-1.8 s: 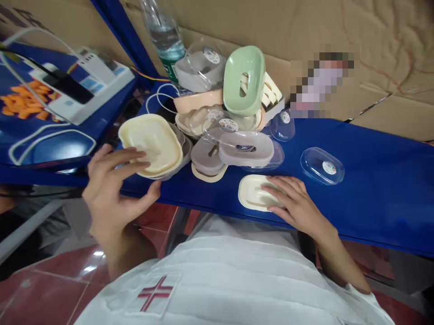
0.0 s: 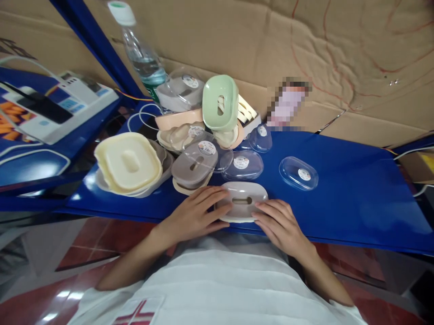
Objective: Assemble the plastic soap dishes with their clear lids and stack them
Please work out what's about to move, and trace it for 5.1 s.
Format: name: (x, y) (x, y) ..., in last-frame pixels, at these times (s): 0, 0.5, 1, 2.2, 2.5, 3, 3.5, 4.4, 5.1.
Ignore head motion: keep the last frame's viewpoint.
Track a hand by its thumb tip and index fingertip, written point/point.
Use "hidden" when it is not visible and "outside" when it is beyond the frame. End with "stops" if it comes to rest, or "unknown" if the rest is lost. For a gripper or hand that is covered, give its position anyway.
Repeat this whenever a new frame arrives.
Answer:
gray slotted soap dish: (241, 201) (241, 205) (238, 204) (238, 207) (237, 206) (240, 210) (327, 154) (328, 149) (328, 149)
clear lid with sticker: (200, 154) (200, 154) (200, 154) (238, 202) (237, 202) (240, 206) (330, 148) (330, 143) (330, 143)
green slotted soap dish: (220, 104) (220, 104) (220, 104) (220, 104) (220, 104) (220, 104) (220, 104) (220, 102) (249, 211)
clear lid with sticker: (243, 164) (243, 164) (251, 167) (262, 172) stops
left hand: (227, 221)/(231, 207) (227, 224)/(229, 211) (224, 220)/(227, 214) (225, 222)/(231, 202) (225, 221)/(228, 206) (220, 224)/(229, 209) (206, 209)/(219, 209) (206, 184)/(217, 172) (207, 183)/(217, 168)
right hand: (260, 221)/(250, 216) (274, 203)/(270, 183) (256, 186)/(253, 165) (253, 225)/(245, 212) (256, 220)/(242, 215) (255, 225)/(249, 205) (329, 163)/(341, 148) (222, 128)/(215, 118) (271, 234)/(261, 225)

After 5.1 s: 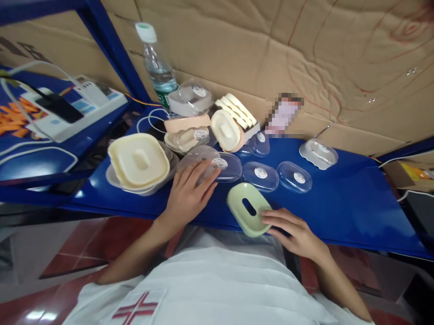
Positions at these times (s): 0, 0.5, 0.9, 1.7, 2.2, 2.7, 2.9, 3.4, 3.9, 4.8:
green slotted soap dish: (250, 209) (240, 205) (238, 202) (239, 200) (240, 200) (246, 198) (258, 202) (257, 199) (252, 202) (256, 200)
cream soap dish base: (241, 107) (241, 107) (242, 108) (266, 196) (284, 205) (267, 207) hidden hidden hidden hidden
clear lid with sticker: (294, 177) (294, 177) (294, 177) (294, 177) (294, 177) (294, 177) (294, 177) (294, 177) (295, 174) (258, 197)
left hand: (211, 183)/(221, 168) (230, 225)/(238, 218) (227, 218)/(237, 214) (231, 217)/(239, 210) (229, 214)/(238, 207) (234, 215)/(240, 210) (246, 220)/(251, 214) (236, 220)/(252, 216) (238, 224)/(246, 218) (238, 218)/(248, 194)
right hand: (269, 232)/(260, 222) (264, 143)/(259, 129) (247, 113)/(247, 112) (269, 218)/(261, 209) (287, 227)/(282, 213) (268, 229)/(268, 216) (266, 227)/(266, 207) (267, 221)/(259, 208) (285, 197)/(293, 176) (253, 217)/(255, 200)

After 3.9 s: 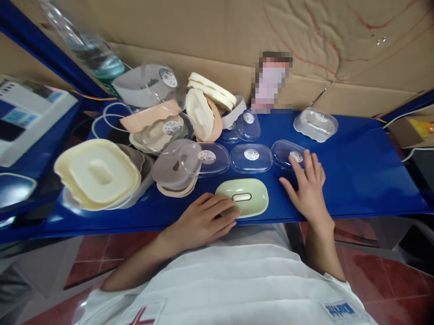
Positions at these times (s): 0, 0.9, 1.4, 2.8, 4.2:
green slotted soap dish: (242, 198) (245, 196) (250, 196) (248, 193) (315, 140)
clear lid with sticker: (289, 155) (249, 190) (251, 192) (250, 188) (318, 135)
left hand: (233, 220)/(240, 213) (232, 214)/(237, 188) (231, 213)/(240, 191) (229, 208)/(239, 190) (232, 213)/(238, 199)
right hand: (281, 181)/(288, 158) (249, 209)/(247, 192) (255, 213)/(254, 193) (259, 207)/(253, 190) (323, 148)/(326, 133)

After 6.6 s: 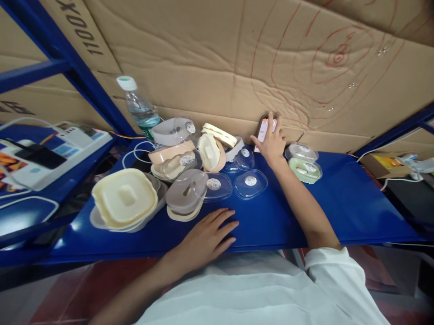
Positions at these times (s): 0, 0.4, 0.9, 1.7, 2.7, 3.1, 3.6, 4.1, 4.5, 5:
cream soap dish base: (209, 152) (209, 152) (209, 152) (209, 152) (246, 222) (242, 224) (242, 224) (246, 246) hidden hidden
peach slotted soap dish: (220, 158) (220, 158) (220, 158) (220, 158) (220, 158) (222, 163) (253, 185) (240, 225) (237, 227) (236, 224)
clear lid with sticker: (250, 184) (250, 184) (259, 182) (267, 180) stops
left hand: (233, 239)/(239, 224) (233, 239)/(238, 225) (213, 219)/(222, 207) (210, 211)/(218, 197) (228, 238)/(230, 230) (227, 243)/(224, 239) (228, 244)/(228, 235) (229, 248)/(232, 231) (230, 254)/(230, 238) (228, 248)/(229, 237)
right hand: (252, 133)/(270, 117) (254, 154)/(262, 134) (259, 189)/(258, 181) (214, 143)/(210, 132) (248, 212)/(238, 206) (244, 176)/(230, 170) (281, 185)/(278, 188) (261, 203)/(255, 202) (260, 209)/(248, 205) (252, 247)/(239, 219)

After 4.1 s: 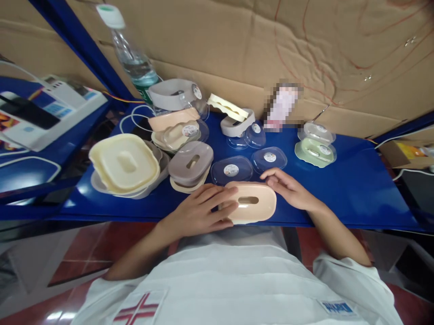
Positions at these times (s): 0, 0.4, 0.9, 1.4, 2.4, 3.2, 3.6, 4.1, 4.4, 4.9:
peach slotted soap dish: (248, 201) (243, 201) (243, 199) (239, 196) (238, 197) (241, 185) (239, 184) (233, 192) (229, 190) (228, 189)
clear lid with sticker: (231, 172) (231, 172) (231, 172) (231, 172) (245, 161) (241, 180) (239, 179) (234, 187) (231, 185) (230, 183)
left hand: (232, 220)/(236, 205) (232, 226)/(233, 211) (230, 220)/(232, 211) (229, 222)/(231, 208) (226, 216)/(224, 211) (222, 200)/(232, 187) (222, 200)/(232, 187) (220, 200)/(232, 197) (220, 199)/(231, 194) (220, 195)/(229, 188)
right hand: (268, 182)/(261, 180) (266, 187)/(254, 182) (254, 222)/(243, 195) (249, 213)/(234, 194) (256, 178)/(250, 163) (248, 207)/(241, 183) (248, 202)/(240, 184) (250, 202)/(240, 189) (252, 199)/(240, 187) (252, 198)/(241, 186)

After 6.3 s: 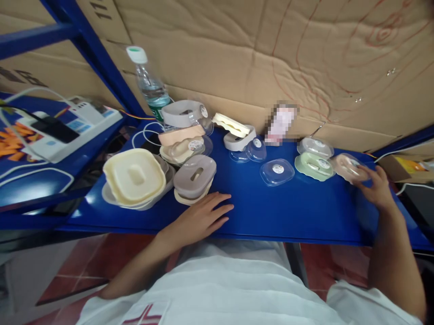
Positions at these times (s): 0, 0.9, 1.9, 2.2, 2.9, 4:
peach slotted soap dish: (350, 170) (347, 159) stops
clear lid with sticker: (352, 165) (349, 155) stops
cream soap dish base: (231, 124) (230, 123) (243, 204) (243, 215) (243, 213) hidden
gray slotted soap dish: (239, 139) (239, 139) (239, 139) (240, 138) (248, 158) (249, 208)
left hand: (226, 217)/(232, 208) (226, 220)/(237, 207) (230, 224)/(238, 216) (230, 236)/(234, 229) (232, 233)/(238, 216) (233, 229)/(239, 217)
right hand: (353, 184)/(347, 173) (244, 148)/(240, 132) (258, 176)/(246, 169) (242, 148)/(236, 142) (250, 178)/(244, 165) (264, 217)/(251, 206)

